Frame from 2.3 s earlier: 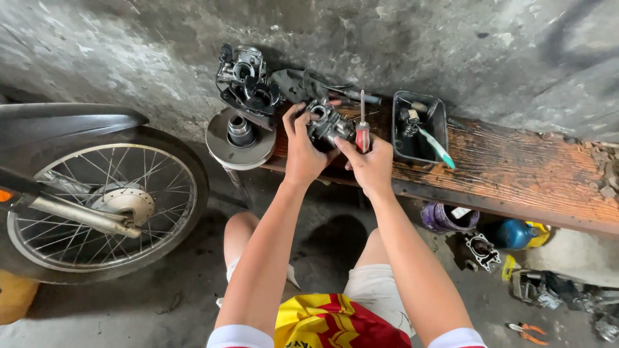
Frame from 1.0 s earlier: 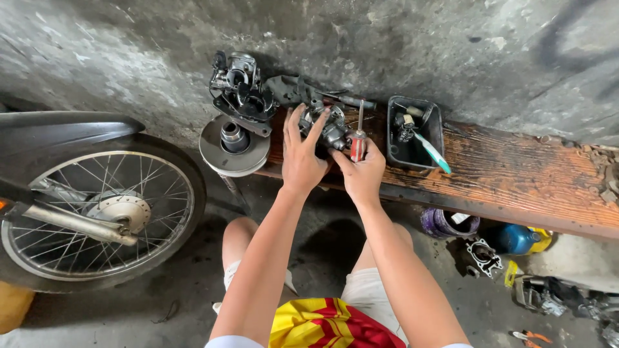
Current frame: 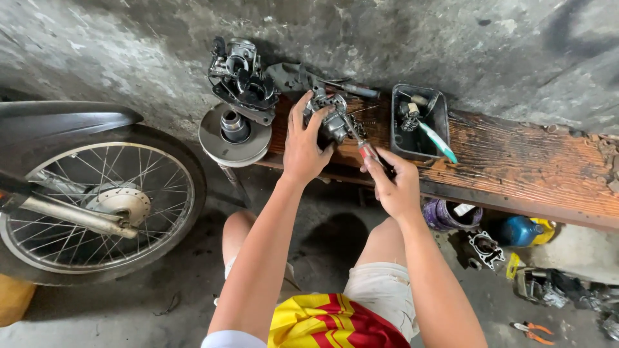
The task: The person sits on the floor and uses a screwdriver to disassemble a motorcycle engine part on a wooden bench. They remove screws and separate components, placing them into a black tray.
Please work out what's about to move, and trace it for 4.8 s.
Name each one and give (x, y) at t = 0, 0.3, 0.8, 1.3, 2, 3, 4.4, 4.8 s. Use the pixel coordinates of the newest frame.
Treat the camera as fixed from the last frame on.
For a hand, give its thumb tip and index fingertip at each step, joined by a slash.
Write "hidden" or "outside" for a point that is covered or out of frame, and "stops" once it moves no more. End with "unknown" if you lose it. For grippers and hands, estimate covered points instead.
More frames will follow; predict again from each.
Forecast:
right hand: (369, 161)/(371, 148) (369, 158)/(369, 146) (362, 162)/(371, 144) (375, 146)/(367, 161) (366, 157)/(365, 163) (368, 156)/(381, 142) (387, 172)/(387, 163) (395, 162)/(376, 175)

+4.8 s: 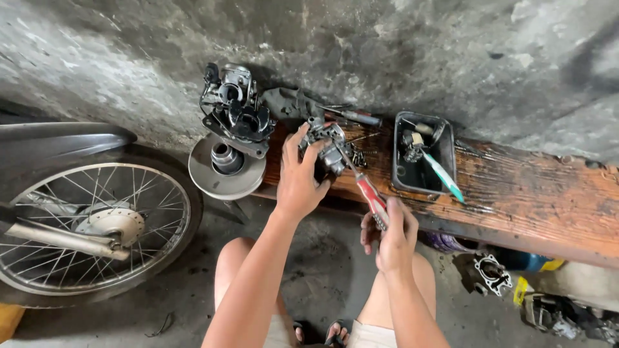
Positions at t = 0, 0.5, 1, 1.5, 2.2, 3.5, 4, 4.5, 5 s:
red and black handled screwdriver: (365, 185) (365, 180) (366, 182) (366, 182) (366, 182) (368, 173) stops
right hand: (395, 198)/(374, 210) (405, 192)/(380, 198) (388, 193)/(381, 192) (366, 199)/(381, 184) (387, 189)/(378, 194) (370, 187)/(382, 176) (372, 186)/(395, 166) (383, 185)/(403, 165) (371, 188)/(390, 173)

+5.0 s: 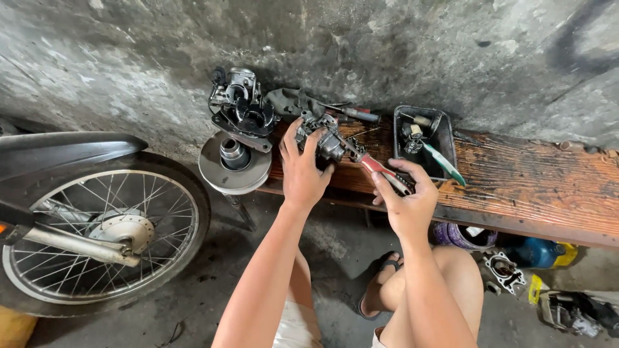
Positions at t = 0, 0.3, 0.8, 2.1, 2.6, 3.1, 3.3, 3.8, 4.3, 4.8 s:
red and black handled screwdriver: (369, 163) (384, 139) (329, 100) (333, 110) stops
right hand: (375, 177)/(391, 162) (391, 157)/(400, 141) (340, 109)/(339, 95) (342, 140)/(345, 138) stops

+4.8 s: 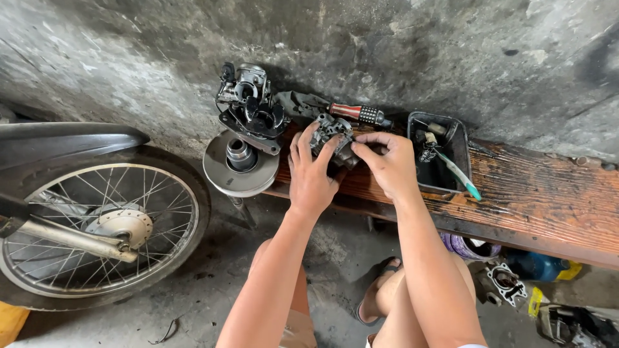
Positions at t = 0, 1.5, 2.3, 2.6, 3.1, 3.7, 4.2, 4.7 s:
left hand: (340, 168)/(339, 138) (343, 167)/(339, 138) (333, 167)/(339, 137) (344, 163)/(336, 137) (342, 162)/(336, 135) (348, 162)/(335, 134) (347, 164)/(336, 135) (331, 156)/(333, 133)

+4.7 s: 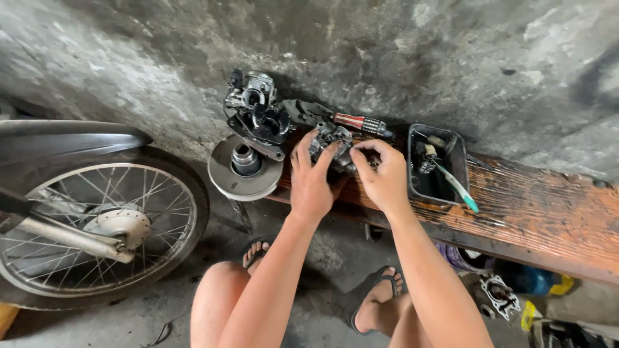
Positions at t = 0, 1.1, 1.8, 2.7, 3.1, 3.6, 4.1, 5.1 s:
metal carburetor float bowl: (344, 160) (351, 158) (351, 158) (353, 158) (353, 157) (350, 155) (351, 156) (362, 163)
small metal screw: (352, 148) (359, 146) (361, 144) (364, 144) (362, 147) (382, 144) hidden hidden
left hand: (335, 166)/(338, 143) (346, 173)/(343, 144) (350, 175)/(343, 145) (349, 174)/(344, 145) (344, 176)/(345, 145) (346, 175)/(339, 141) (348, 176)/(338, 142) (330, 175)/(340, 140)
right hand: (354, 151)/(355, 150) (363, 153)/(362, 148) (362, 148)/(360, 146) (366, 149)/(366, 145) (363, 152)/(364, 146) (386, 146)/(385, 144) (376, 166)/(377, 163) (358, 177)/(367, 151)

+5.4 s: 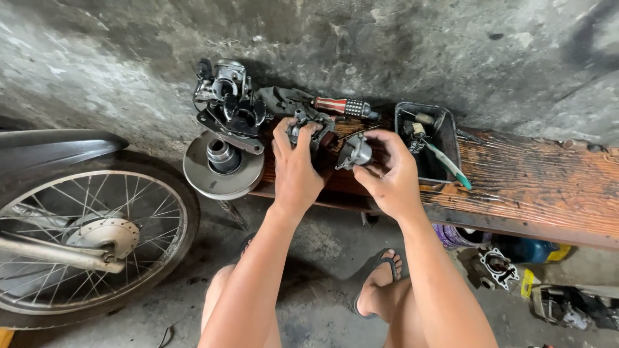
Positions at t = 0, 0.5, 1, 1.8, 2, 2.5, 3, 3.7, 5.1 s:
metal carburetor float bowl: (355, 153) (395, 148) (454, 125) (428, 125) stops
left hand: (328, 166)/(318, 127) (335, 164)/(320, 128) (329, 159)/(316, 126) (332, 157)/(306, 121) (333, 159)/(309, 123) (332, 154)/(305, 121) (334, 155)/(307, 126) (318, 148)/(287, 116) (316, 150)/(292, 119)
right hand: (354, 169)/(365, 136) (376, 167)/(397, 124) (443, 143)/(471, 109) (435, 135)/(465, 103) (407, 132)/(418, 105) (336, 148)/(343, 130) (342, 148)/(349, 132) (360, 123)/(356, 108) (337, 136)/(334, 136)

